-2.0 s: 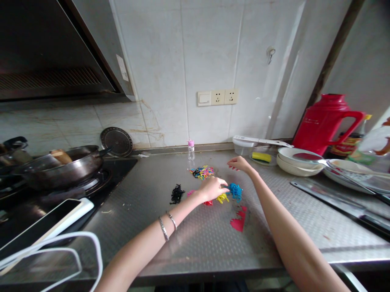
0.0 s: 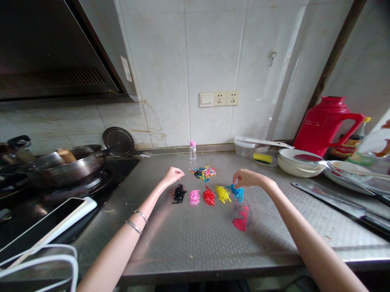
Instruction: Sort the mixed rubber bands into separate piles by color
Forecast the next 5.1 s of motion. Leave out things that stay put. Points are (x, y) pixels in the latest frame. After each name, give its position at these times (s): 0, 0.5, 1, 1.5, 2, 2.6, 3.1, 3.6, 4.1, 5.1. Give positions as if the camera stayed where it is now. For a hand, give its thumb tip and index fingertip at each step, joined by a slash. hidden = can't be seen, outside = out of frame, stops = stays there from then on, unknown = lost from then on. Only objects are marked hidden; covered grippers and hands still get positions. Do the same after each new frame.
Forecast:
blue rubber band: hidden hidden (207, 177) (207, 178) (213, 176) (237, 184) hidden hidden hidden hidden
left hand: (184, 174)/(185, 176) (184, 176)/(185, 178) (185, 177)/(186, 180) (185, 177)/(186, 180) (185, 177)/(186, 180) (185, 178)/(186, 180) (193, 175)/(194, 174) (198, 174)/(197, 174) (198, 173)/(199, 173) (194, 174)/(195, 172)
right hand: (237, 187)/(234, 186) (215, 178)/(210, 178) (211, 179)/(209, 180) (210, 179)/(208, 180) (216, 176)/(214, 179) (240, 185)/(239, 186) (232, 175)/(232, 177) (228, 174)/(228, 175) stops

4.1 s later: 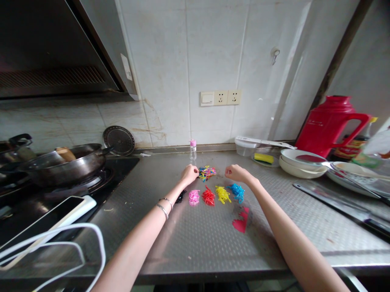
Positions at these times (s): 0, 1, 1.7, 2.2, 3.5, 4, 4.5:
black rubber band: (199, 173) (195, 172) (193, 171) (187, 173) hidden hidden hidden
left hand: (198, 173)/(199, 173) (194, 173)/(195, 172) (192, 171)/(193, 171) (185, 173)/(186, 173) (176, 177)/(176, 178) stops
right hand: (228, 175)/(227, 177) (227, 177)/(226, 178) (228, 177)/(227, 178) (227, 177)/(226, 178) (215, 176)/(212, 174) (218, 172)/(214, 170) (237, 179)/(233, 179)

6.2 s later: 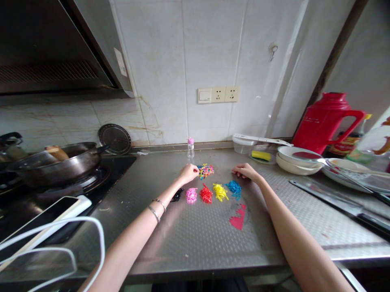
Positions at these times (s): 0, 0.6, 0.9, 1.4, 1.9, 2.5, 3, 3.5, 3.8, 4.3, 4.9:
yellow rubber band: (199, 172) (204, 174) (216, 183) hidden hidden hidden hidden hidden hidden hidden hidden
black rubber band: hidden (209, 182) (209, 182) (209, 182) (208, 181) (208, 183) (195, 175) (186, 173) (188, 174) (188, 173) (177, 185)
left hand: (199, 173)/(200, 176) (203, 175)/(204, 178) (213, 183)/(216, 184) (206, 173)/(208, 173) (176, 169)/(177, 169) (176, 169)/(177, 170) (177, 170)/(178, 171) (185, 173)/(184, 170) (188, 175)/(188, 173) (189, 174)/(189, 176) (176, 184)/(175, 185)
right hand: (233, 169)/(233, 173) (233, 170)/(233, 173) (232, 170)/(233, 173) (231, 168)/(230, 170) (213, 182)/(209, 181) (213, 183)/(206, 181) (202, 179)/(196, 177) (190, 180)/(187, 177) (213, 167)/(210, 165) (218, 166)/(215, 165) (213, 172)/(211, 168)

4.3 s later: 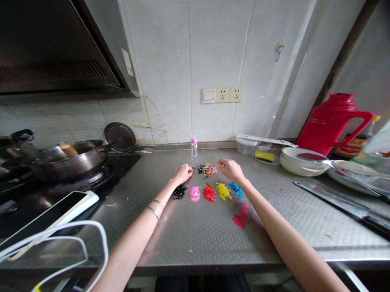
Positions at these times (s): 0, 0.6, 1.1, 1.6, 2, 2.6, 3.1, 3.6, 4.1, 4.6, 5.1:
black rubber band: (192, 172) (181, 183) hidden hidden hidden hidden hidden hidden hidden hidden hidden
pink rubber band: hidden (216, 171) (214, 170) (213, 169) (197, 185) hidden hidden hidden hidden hidden hidden
yellow rubber band: hidden hidden hidden hidden hidden hidden (204, 174) (202, 172) (201, 170) (210, 172) (223, 186)
left hand: (192, 172)/(192, 174) (180, 182)/(179, 183) (178, 171)/(175, 175) (177, 171)/(176, 175) (176, 171)/(177, 174) (190, 172)/(191, 172) (204, 177)/(204, 177) unknown
right hand: (221, 166)/(218, 164) (217, 172)/(214, 167) (215, 172)/(215, 172) (214, 169)/(213, 170) (200, 186)/(196, 187) (217, 172)/(214, 172) (218, 171)/(217, 171) (216, 172)/(215, 171) (216, 172)/(214, 172) (222, 168)/(218, 167) (225, 168)/(221, 168)

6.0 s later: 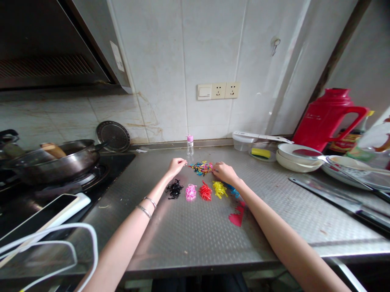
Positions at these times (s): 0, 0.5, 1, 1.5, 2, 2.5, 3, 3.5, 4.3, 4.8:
pink rubber band: (212, 170) (213, 169) (198, 175) (196, 178) hidden hidden hidden hidden hidden hidden
yellow rubber band: hidden hidden hidden hidden (198, 173) (197, 172) (199, 172) (211, 173) hidden hidden
left hand: (186, 161)/(187, 165) (185, 162)/(186, 165) (185, 163)/(187, 166) (187, 165)/(187, 168) (197, 175)/(198, 174) (196, 174)/(198, 175) (198, 173)/(199, 175) (211, 175)/(212, 177) (214, 169)/(216, 167) (177, 166)/(180, 165)
right hand: (213, 171)/(213, 171) (215, 170)/(214, 170) (200, 178)/(198, 179) (200, 179)/(197, 179) (214, 170)/(212, 170) (214, 170)/(213, 170) (222, 168)/(220, 168) (225, 167)/(223, 166) (225, 166)/(223, 166) (211, 173)/(207, 173)

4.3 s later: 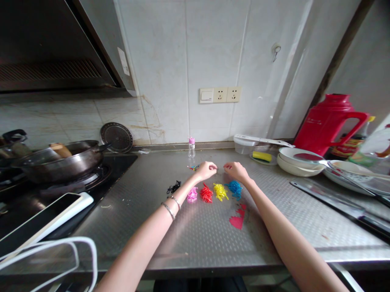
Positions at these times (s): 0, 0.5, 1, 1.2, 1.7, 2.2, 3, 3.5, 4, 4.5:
blue rubber band: hidden hidden hidden hidden (205, 175) (205, 175) (212, 170) (218, 170) (226, 176) (229, 180)
left hand: (215, 171)/(217, 170) (179, 168)/(182, 167) (174, 169)/(177, 169) (174, 170)/(177, 169) (174, 170)/(177, 169) (174, 171)/(177, 170) stops
right hand: (226, 169)/(224, 169) (212, 175)/(208, 175) (206, 177)/(204, 176) (205, 178)/(203, 176) (205, 176)/(205, 176) (206, 176)/(206, 177) (213, 172)/(213, 173) (220, 171)/(218, 172) (227, 177)/(226, 177) (233, 182)/(229, 180)

